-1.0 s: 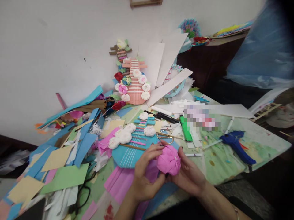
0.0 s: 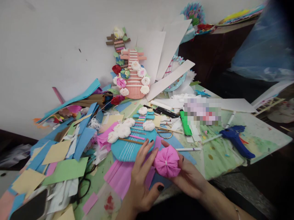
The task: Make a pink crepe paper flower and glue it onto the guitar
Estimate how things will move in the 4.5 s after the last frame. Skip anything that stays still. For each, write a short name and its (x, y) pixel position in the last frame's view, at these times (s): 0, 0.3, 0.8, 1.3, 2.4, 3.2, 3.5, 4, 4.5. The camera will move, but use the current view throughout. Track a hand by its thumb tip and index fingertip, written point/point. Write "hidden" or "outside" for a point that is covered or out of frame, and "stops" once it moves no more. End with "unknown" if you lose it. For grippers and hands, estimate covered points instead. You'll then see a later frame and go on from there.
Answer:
pink crepe paper flower: (167, 162) (168, 160) (156, 133) (151, 135) (146, 136) (150, 141) (149, 138) (150, 134) (153, 136)
blue paper guitar with white flowers: (134, 137) (134, 137) (134, 137) (133, 138) (125, 134) (129, 136) (128, 135) (130, 133) (135, 134)
left hand: (161, 185)/(157, 150) (132, 166)/(134, 149) (123, 156)/(115, 160) (128, 155)/(123, 146) (122, 161)/(112, 148) (125, 166)/(115, 152) (126, 165)/(116, 152) (131, 162)/(118, 152) (131, 163)/(118, 153)
right hand: (179, 157)/(164, 142) (181, 155)/(167, 145) (157, 139)/(150, 129) (150, 140)/(141, 134) (168, 119)/(165, 124) (156, 143)/(156, 130) (157, 140)/(157, 130) (149, 148)/(155, 128) (153, 143)/(150, 131)

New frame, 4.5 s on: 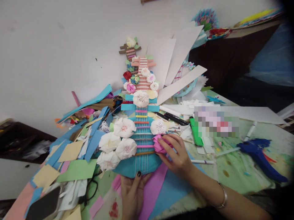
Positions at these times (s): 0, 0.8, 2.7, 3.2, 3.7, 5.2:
pink crepe paper flower: (161, 144) (155, 141) (154, 164) stops
blue paper guitar with white flowers: (142, 141) (135, 140) (138, 172) stops
blue hot glue gun: (258, 153) (258, 153) hidden hidden (202, 183) (185, 179)
left hand: (138, 171)/(125, 158) (135, 170)/(123, 160) (127, 187)/(128, 185) (154, 152)/(162, 157) (158, 151)/(162, 154) (159, 149)/(162, 153)
right hand: (161, 152)/(158, 140) (161, 153)/(165, 136) unknown

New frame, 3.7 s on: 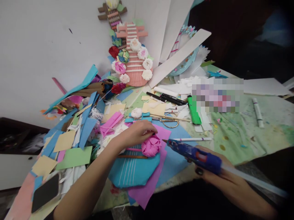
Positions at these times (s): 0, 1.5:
blue hot glue gun: (198, 158) (178, 156)
right hand: (195, 165)/(189, 158) (183, 162)/(177, 156)

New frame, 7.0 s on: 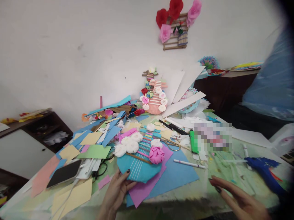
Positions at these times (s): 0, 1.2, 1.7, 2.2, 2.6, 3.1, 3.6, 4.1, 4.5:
pink crepe paper flower: (156, 155) hidden (161, 110) (158, 107) stops
blue paper guitar with white flowers: (141, 156) hidden (152, 108) stops
pink crepe paper sheet: (149, 182) (149, 182) (149, 182) (149, 182) (149, 182) (137, 176) (148, 176) (148, 171) (150, 168)
left hand: (131, 172)/(127, 162) (147, 131)/(147, 131) unknown

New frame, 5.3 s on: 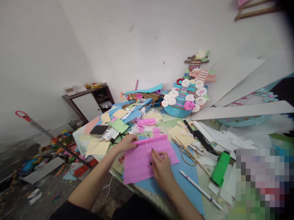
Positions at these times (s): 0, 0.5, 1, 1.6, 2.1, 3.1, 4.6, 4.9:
pink crepe paper sheet: (146, 159) (138, 144) (142, 131) (153, 151) (154, 146) (162, 146) (154, 140) (155, 134)
left hand: (134, 144)/(135, 144) (120, 135)/(127, 134) (117, 119)/(124, 119) (128, 127)/(130, 127) (133, 125)/(138, 122) (142, 118)/(147, 118) (141, 115)/(138, 115) (141, 111)/(143, 113)
right hand: (155, 161)/(151, 150) (174, 147)/(186, 135) (153, 136)/(151, 126) (146, 133)/(143, 133) (147, 131)/(142, 122) unknown

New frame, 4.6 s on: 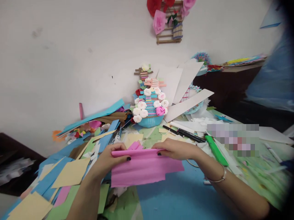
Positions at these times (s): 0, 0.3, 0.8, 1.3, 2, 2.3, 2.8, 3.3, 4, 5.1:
pink crepe paper sheet: (143, 167) (139, 159) (140, 149) (138, 146) (155, 126) (158, 125) (159, 120) (142, 137) (113, 128) (116, 128)
folded pink crepe paper scraps: (135, 146) (135, 146) (135, 146) (135, 146) (135, 146) (124, 156) (121, 150) (125, 153) stops
left hand: (130, 155)/(124, 157) (127, 148)/(129, 148) (125, 146)/(128, 142) (124, 147)/(127, 141) (154, 160)/(157, 150) (138, 154)/(139, 153) (140, 148)/(139, 145) (151, 137)/(151, 140) (134, 129)/(134, 130) outside/(178, 196)
right hand: (161, 153)/(153, 156) (160, 145)/(146, 144) (163, 142)/(157, 143) (162, 139)/(156, 138) (169, 133)/(170, 136) (171, 132)/(170, 135) (171, 127)/(172, 132) (156, 150)/(147, 138) (151, 152)/(149, 150) (181, 203)/(182, 199)

